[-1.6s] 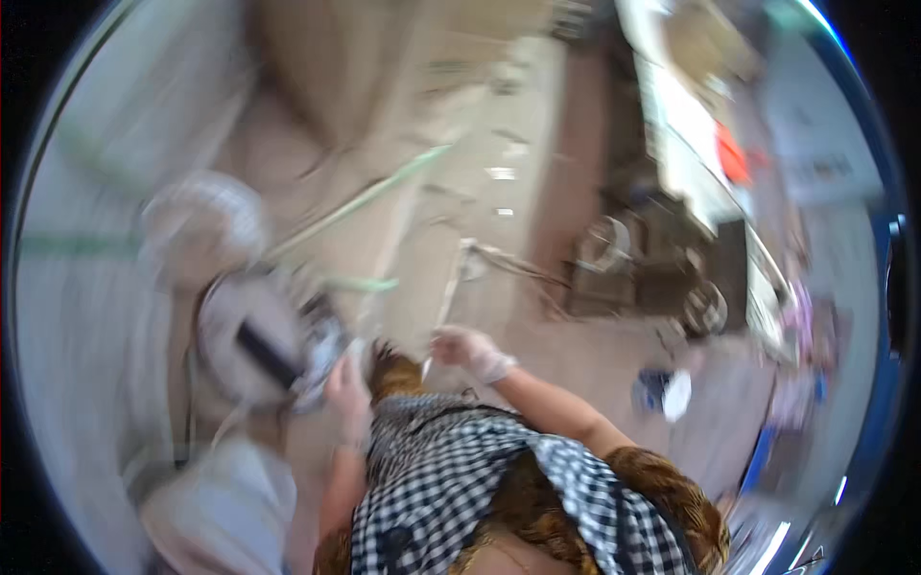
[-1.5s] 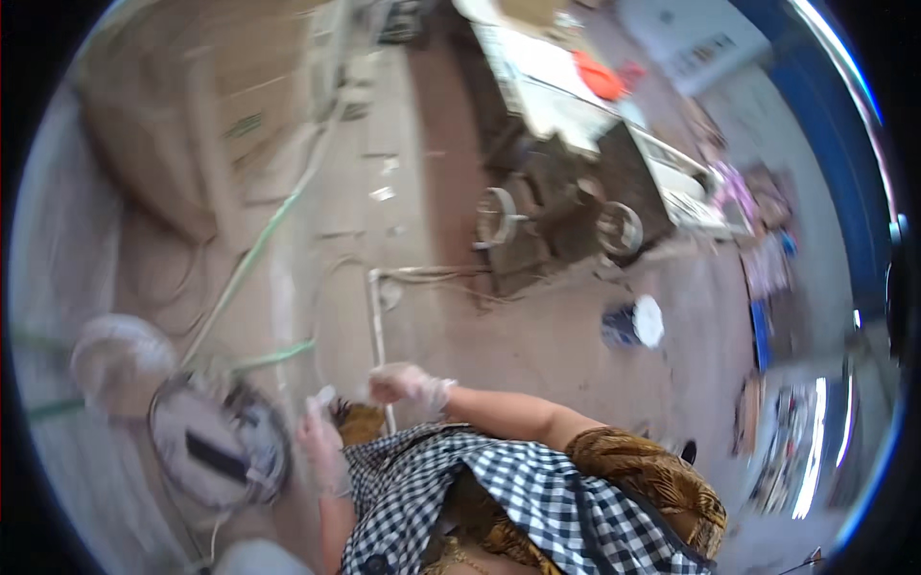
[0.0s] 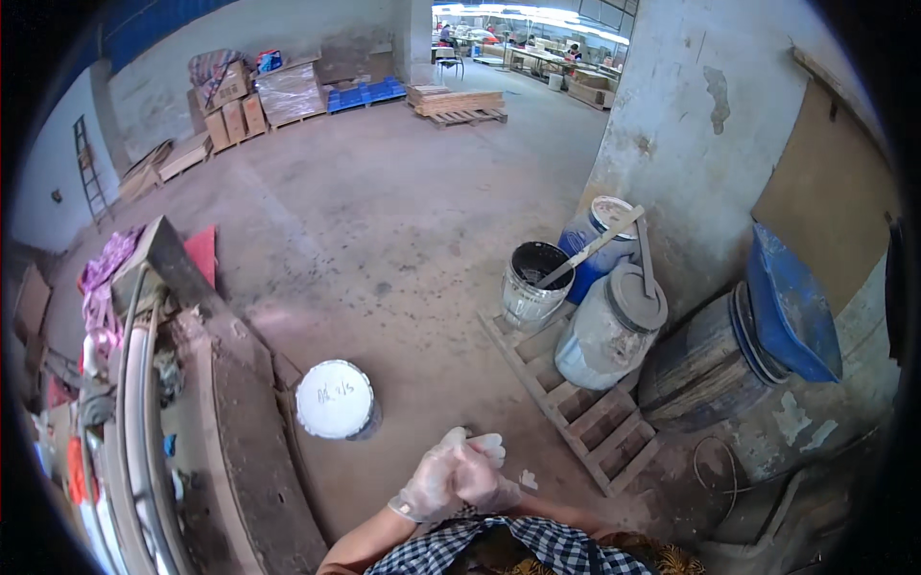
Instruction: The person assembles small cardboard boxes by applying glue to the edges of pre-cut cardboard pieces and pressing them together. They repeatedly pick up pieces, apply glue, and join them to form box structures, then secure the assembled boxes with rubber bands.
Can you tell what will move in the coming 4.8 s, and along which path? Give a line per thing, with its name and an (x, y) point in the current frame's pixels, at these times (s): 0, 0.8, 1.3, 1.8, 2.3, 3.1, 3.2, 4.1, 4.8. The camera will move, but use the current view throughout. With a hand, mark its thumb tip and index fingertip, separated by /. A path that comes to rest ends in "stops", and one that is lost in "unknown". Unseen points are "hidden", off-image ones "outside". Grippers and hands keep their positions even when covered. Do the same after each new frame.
left hand: (459, 449)/(480, 440) (393, 250)/(399, 254) (363, 166)/(376, 171) (300, 173)/(300, 181) (260, 177)/(262, 180) (144, 228)/(147, 233) (137, 231)/(140, 236) (96, 268)/(99, 275) (47, 344)/(51, 341)
right hand: (453, 442)/(436, 448) (438, 218)/(413, 230) (360, 136)/(335, 147) (263, 160)/(250, 168) (221, 180)/(226, 178) (122, 244)/(118, 250) (114, 250)/(109, 255) (83, 298)/(83, 306) (56, 328)/(62, 344)

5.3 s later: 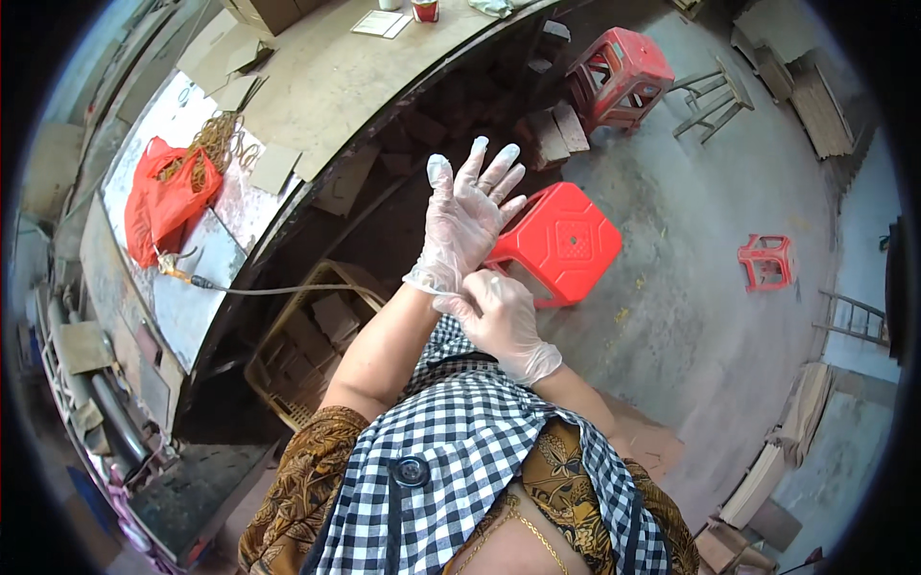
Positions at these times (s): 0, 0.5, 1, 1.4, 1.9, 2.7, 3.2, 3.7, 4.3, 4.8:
left hand: (427, 159)/(489, 142) (311, 117)/(387, 74) (281, 80)/(330, 56) (293, 74)/(332, 60) (332, 72)/(343, 69) (383, 80)/(383, 68) (380, 83)/(380, 68) (368, 82)/(365, 66) (403, 48)/(362, 21) (388, 42)/(358, 17)
right hand: (442, 300)/(466, 296) (368, 244)/(389, 242) (356, 91)/(352, 86) (283, 124)/(274, 109) (521, 219)/(525, 207) (516, 215)/(514, 200) (506, 175)/(504, 165) (479, 142)/(472, 136) (491, 116)/(487, 115) (487, 116)/(480, 119)

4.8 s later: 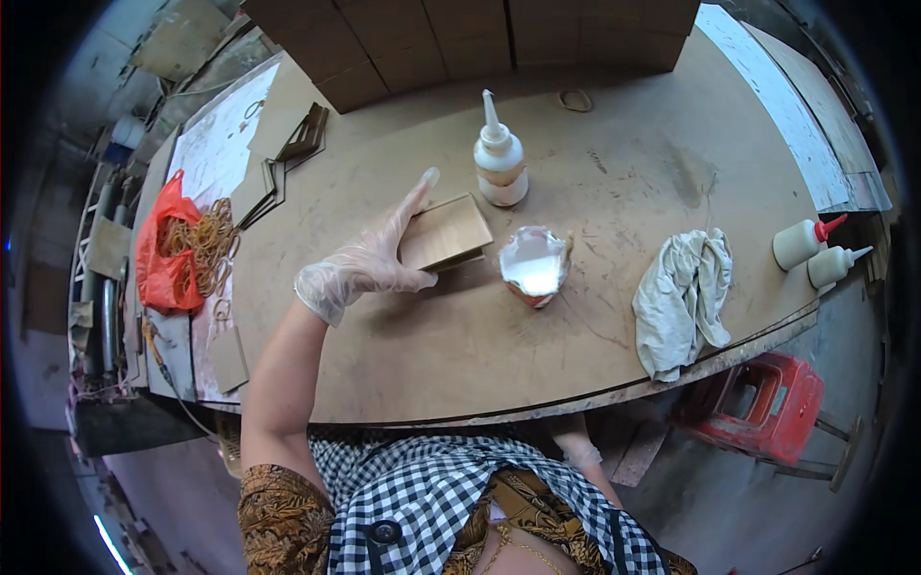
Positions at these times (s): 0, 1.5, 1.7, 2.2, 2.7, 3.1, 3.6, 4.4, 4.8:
large stained white glue bottle: (499, 165) (499, 165) (499, 165) (499, 165) (499, 165) (527, 169) (500, 163) (480, 111) (249, 175)
grooved wood-grain panel: (442, 230) (294, 295) (289, 312) (280, 310) stops
grooved wood-grain panel: (448, 254) (323, 320) stops
left hand: (427, 289)/(422, 180) (303, 315)/(306, 292) (320, 340)/(308, 304) (259, 311)/(247, 287) (271, 225)/(248, 180) (268, 236)/(249, 183) (268, 163)/(242, 106) (270, 487)/(266, 488) (291, 514)/(270, 525)
right hand: (543, 411)/(539, 398) (558, 411)/(540, 416) (637, 371)/(585, 313) (612, 331)/(539, 312) (540, 172)/(475, 155) (569, 185)/(501, 153) (539, 163)/(506, 142) (505, 110)/(483, 91) (253, 126)/(262, 149)

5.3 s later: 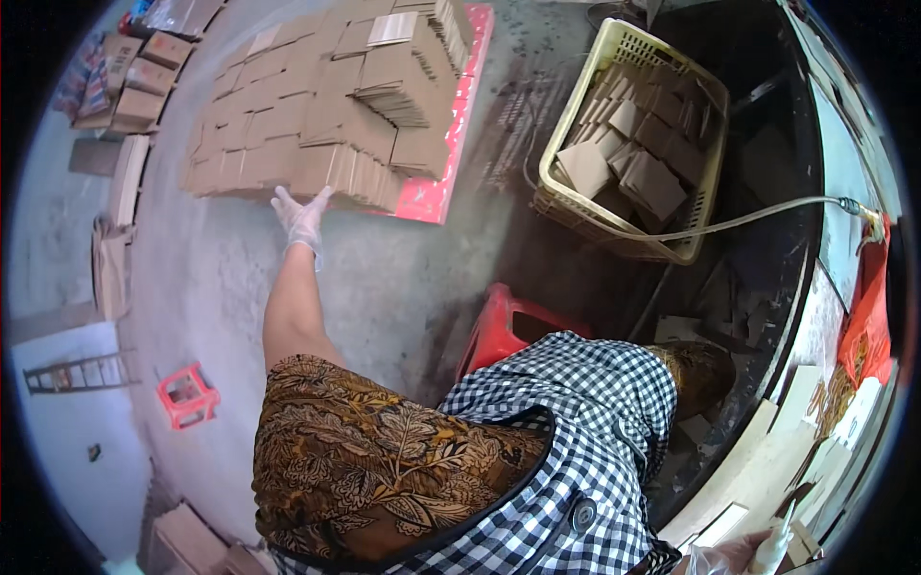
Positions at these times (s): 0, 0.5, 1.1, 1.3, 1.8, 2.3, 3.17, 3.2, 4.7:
large stained white glue bottle: (770, 552) (751, 547) (726, 543) (730, 541) (735, 538) (727, 532) (743, 534) (742, 535) outside
stack of grooved panels: (312, 172) (312, 172) (301, 199) (297, 197) (300, 190) (305, 191) (310, 196) (311, 195) (803, 395)
left hand: (326, 185)/(275, 192) (286, 179)/(304, 183) (278, 199)/(284, 207) (276, 198)/(285, 205) (279, 195)/(291, 198) (278, 196)/(293, 196) (277, 201)/(297, 198) (279, 201)/(300, 199) (793, 415)/(828, 407)
right hand: (778, 550)/(779, 539) (748, 563)/(761, 542) (720, 564)/(737, 539) (724, 564)/(741, 537) (730, 561)/(747, 533) (735, 553)/(747, 528) (743, 556)/(746, 541) (743, 556)/(745, 542) outside

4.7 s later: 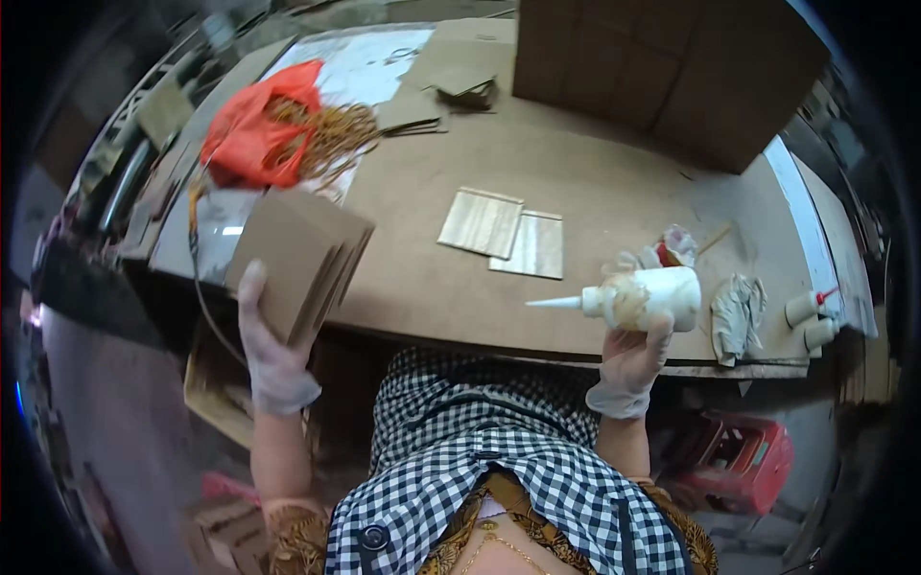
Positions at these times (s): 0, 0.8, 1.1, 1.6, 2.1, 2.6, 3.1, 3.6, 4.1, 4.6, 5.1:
large stained white glue bottle: (645, 300) (649, 296) (657, 289) (667, 284) (664, 284) (664, 286) (690, 273) (588, 188) (518, 173) (522, 182) (521, 195)
stack of grooved panels: (299, 263) (516, 128) (532, 114) (518, 121) stops
grooved wood-grain panel: hidden hidden hidden (534, 82) (534, 82) (523, 91) (482, 172) (423, 297) (422, 303) stops
left hand: (297, 303)/(260, 267) (527, 165)/(484, 95) (526, 148)/(510, 68) (531, 118)/(530, 55) (509, 126)/(537, 58) (520, 105)/(489, 64) (472, 175)/(473, 170) (403, 293)/(423, 283) (390, 291)/(431, 287) (396, 301)/(429, 289) (396, 297)/(431, 289)
right hand: (673, 319)/(652, 257) (654, 301)/(652, 262) (662, 292)/(658, 258) (686, 288)/(663, 257) (684, 288)/(663, 255) (682, 291)/(667, 256) (726, 290)/(688, 239) (580, 194)/(603, 138) (489, 194)/(543, 131) (493, 191)/(547, 140) (476, 225)/(546, 158)

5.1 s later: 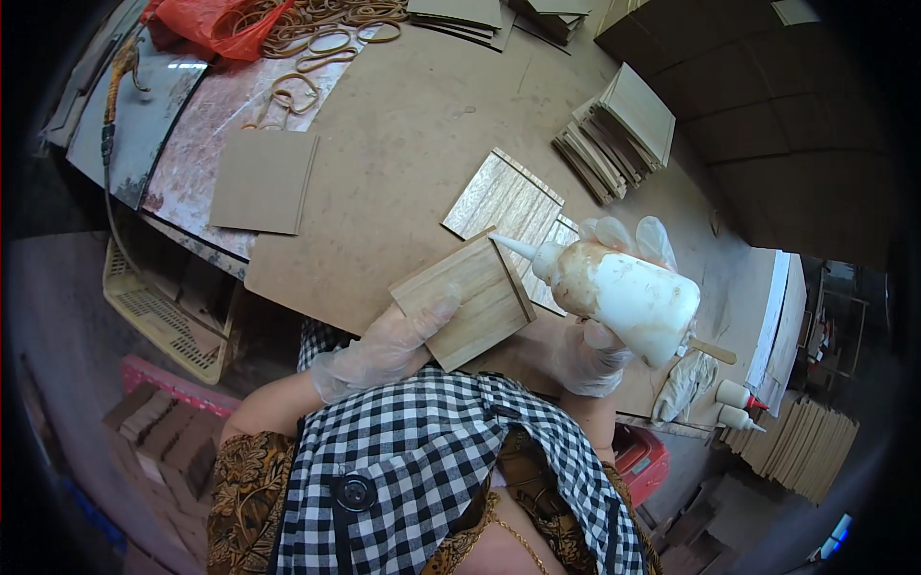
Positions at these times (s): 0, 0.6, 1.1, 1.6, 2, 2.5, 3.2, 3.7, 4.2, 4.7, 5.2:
large stained white glue bottle: (622, 295) (613, 320) (617, 344) (620, 363) (645, 376) (676, 341) (664, 372) (664, 374) (676, 371) (688, 366) (693, 359)
grooved wood-grain panel: (462, 299) (462, 301) (457, 300) (450, 293) (449, 290) (460, 270) (513, 270) (516, 275) (522, 285) stops
left hand: (451, 295)/(470, 273) (446, 297)/(465, 274) (441, 294)/(461, 276) (434, 287)/(450, 270) (416, 272)/(446, 259) (410, 230)/(456, 233) (457, 229)/(500, 228) (464, 233)/(505, 231) (467, 236)/(519, 236) (460, 241)/(520, 245) (462, 243)/(518, 248)
right hand: (592, 334)/(646, 247) (568, 349)/(619, 273) (567, 364)/(634, 302) (590, 389)/(629, 327) (644, 416)/(650, 328) (713, 389)/(680, 285) (683, 425)/(668, 291) (678, 426)/(674, 305) (693, 417)/(682, 295) (700, 407)/(699, 301) (705, 400)/(698, 298)

